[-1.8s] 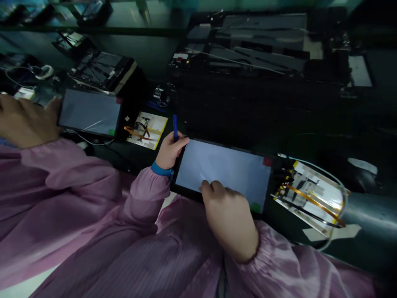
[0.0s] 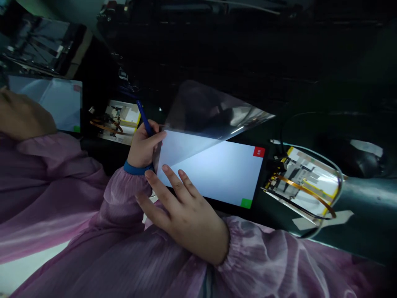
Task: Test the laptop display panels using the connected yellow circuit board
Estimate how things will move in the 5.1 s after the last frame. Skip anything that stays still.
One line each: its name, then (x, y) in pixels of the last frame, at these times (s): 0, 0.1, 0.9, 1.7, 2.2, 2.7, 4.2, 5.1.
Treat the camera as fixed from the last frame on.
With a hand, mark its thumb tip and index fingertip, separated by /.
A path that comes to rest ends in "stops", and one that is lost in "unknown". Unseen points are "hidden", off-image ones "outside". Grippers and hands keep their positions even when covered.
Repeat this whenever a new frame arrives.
clear protective film: (208, 118) (208, 122) (207, 165) (206, 169) (205, 173) (203, 171) stops
white USB cable: (332, 163) (332, 163) (332, 163) (332, 163) (332, 163) (332, 163) (310, 236) (325, 240)
left hand: (167, 134)/(155, 132) (167, 133)/(155, 132) (165, 133)/(156, 133) (162, 133)/(157, 132) (162, 131)/(157, 131) (164, 131)/(158, 131) (161, 130)/(156, 129) (160, 129)/(155, 129)
right hand: (153, 210)/(140, 194) (153, 210)/(139, 195) (198, 208)/(192, 195) (242, 195)/(257, 168) (246, 201)/(264, 171) (201, 215)/(196, 195) (296, 150)/(289, 146) (334, 155)/(316, 147)

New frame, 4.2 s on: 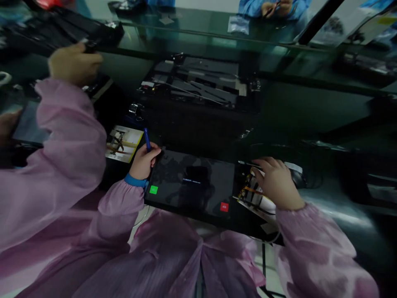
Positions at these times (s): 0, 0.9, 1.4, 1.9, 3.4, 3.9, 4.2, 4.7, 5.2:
white USB cable: (273, 238) (281, 237) (293, 195) (295, 196) (297, 194) (297, 193) (298, 194) (295, 192) (284, 187)
right hand: (253, 168)/(249, 166) (268, 170)/(261, 165) (243, 191)/(240, 191) (243, 190)/(239, 189) (245, 188)/(240, 187) (244, 189)/(239, 187) (244, 189)/(239, 188) (244, 190)/(238, 190) (239, 193)/(235, 189)

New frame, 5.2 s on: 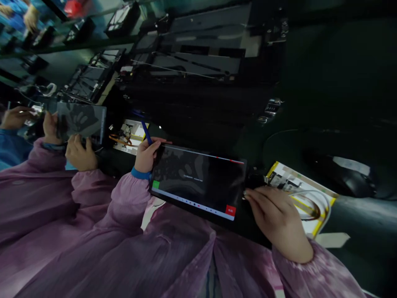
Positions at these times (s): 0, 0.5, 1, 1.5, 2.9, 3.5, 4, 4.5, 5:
white USB cable: (323, 197) (319, 200) (322, 202) (322, 187) (318, 176) stops
right hand: (249, 195)/(244, 191) (245, 198)/(240, 191) (249, 200)/(243, 193) (260, 158)/(264, 160) (252, 197)/(250, 192) (254, 196)/(249, 197) (251, 194)/(248, 195) unknown

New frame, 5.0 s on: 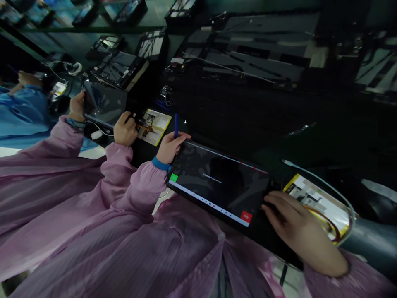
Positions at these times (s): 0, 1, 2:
black cable with plug: (270, 202) (304, 205) (304, 205)
right hand: (266, 203)/(261, 199) (212, 199)/(216, 178) (205, 210)/(211, 199)

